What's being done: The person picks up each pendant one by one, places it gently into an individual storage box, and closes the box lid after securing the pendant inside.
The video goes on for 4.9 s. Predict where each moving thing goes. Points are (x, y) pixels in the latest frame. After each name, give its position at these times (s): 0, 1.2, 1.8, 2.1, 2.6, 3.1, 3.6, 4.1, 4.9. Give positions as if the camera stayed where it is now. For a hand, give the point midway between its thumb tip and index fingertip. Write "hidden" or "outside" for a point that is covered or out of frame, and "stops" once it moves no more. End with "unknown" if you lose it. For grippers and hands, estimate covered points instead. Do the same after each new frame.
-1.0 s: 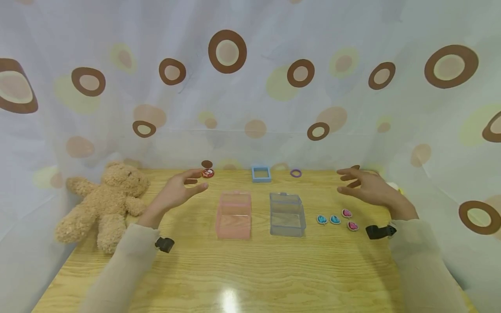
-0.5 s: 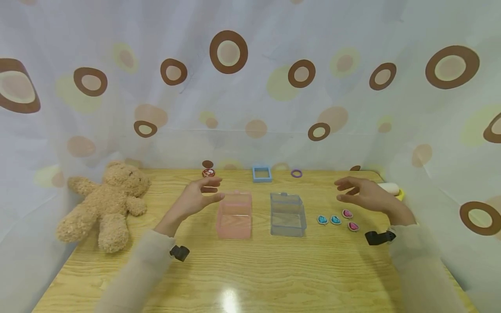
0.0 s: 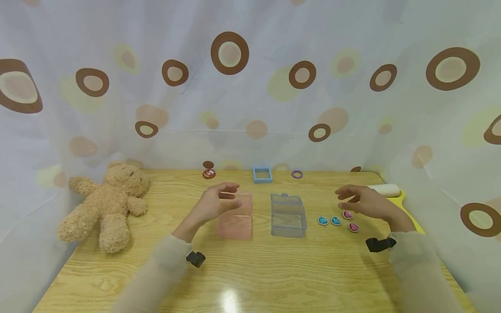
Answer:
blue heart pendant: (337, 221) (337, 221) (334, 221) (334, 221) (334, 219) (334, 214) (324, 207) (308, 207) (293, 216)
left hand: (247, 192) (280, 213) (283, 218) stops
right hand: (339, 198) (338, 212) (336, 218) (335, 219) (335, 219) (336, 212) (326, 207) (310, 205) (297, 214)

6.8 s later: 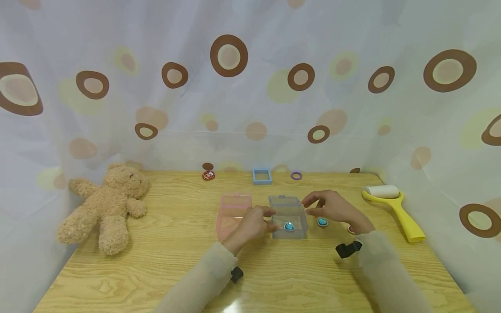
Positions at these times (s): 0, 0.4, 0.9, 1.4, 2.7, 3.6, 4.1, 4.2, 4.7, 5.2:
blue heart pendant: (322, 223) (322, 223) (322, 223) (322, 222) (323, 216) (311, 209) (299, 213) (297, 215) (293, 220) (293, 222)
right hand: (308, 206) (320, 204) (325, 211) (323, 218) (324, 215) (313, 208) (301, 212) (300, 212) (295, 218) (295, 220)

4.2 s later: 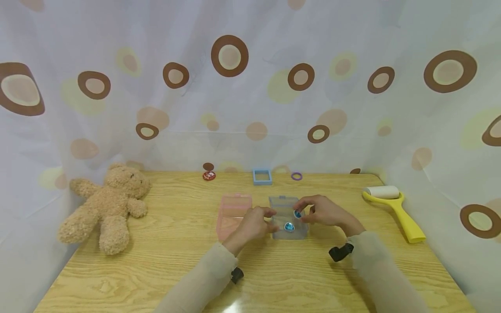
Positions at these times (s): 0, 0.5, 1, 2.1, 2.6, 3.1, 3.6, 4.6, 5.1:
blue heart pendant: (297, 215) (293, 220) (293, 222) (297, 225) stops
left hand: (282, 218) (283, 217) (283, 218) (278, 215) (266, 209) (243, 205) (231, 205) (230, 215) (230, 216)
right hand: (300, 212) (296, 219) (296, 220) (301, 209) (311, 203) (320, 199) (331, 199) (347, 209) (346, 214)

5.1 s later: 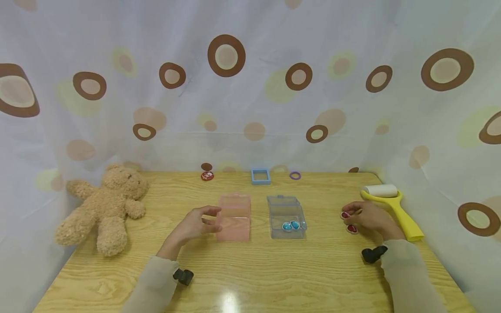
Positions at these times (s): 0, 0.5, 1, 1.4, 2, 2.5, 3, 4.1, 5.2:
pink heart pendant: (345, 215) (344, 214) (341, 209) (333, 203) (316, 200) (298, 201) (277, 206) (240, 218) (237, 225)
right hand: (345, 213) (344, 214) (341, 208) (334, 202) (318, 199) (300, 200) (281, 206) (245, 219) (243, 223)

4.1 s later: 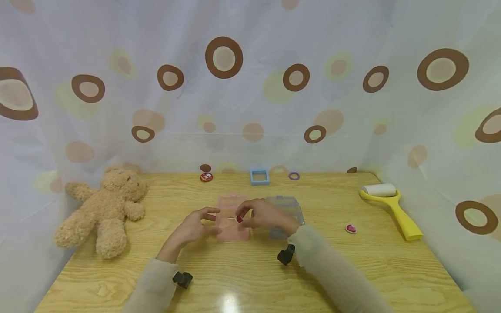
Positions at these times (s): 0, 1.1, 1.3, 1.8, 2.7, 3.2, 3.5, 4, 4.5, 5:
pink heart pendant: (239, 219) (236, 226) stops
right hand: (244, 219) (242, 224) (242, 223) (243, 220) (265, 207) (281, 204) (291, 202) (308, 202) (327, 204) (341, 211)

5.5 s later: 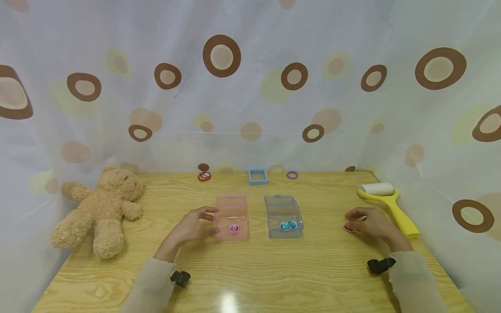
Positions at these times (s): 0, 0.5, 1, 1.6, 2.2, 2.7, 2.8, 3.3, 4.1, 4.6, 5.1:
pink heart pendant: (348, 228) (347, 226) (348, 226) (344, 219) (329, 210) (314, 206) (311, 205) (293, 204) (260, 208) (245, 214) (239, 222)
right hand: (346, 218) (348, 224) (347, 225) (342, 217) (330, 209) (315, 206) (312, 205) (295, 203) (263, 208) (249, 215) (244, 221)

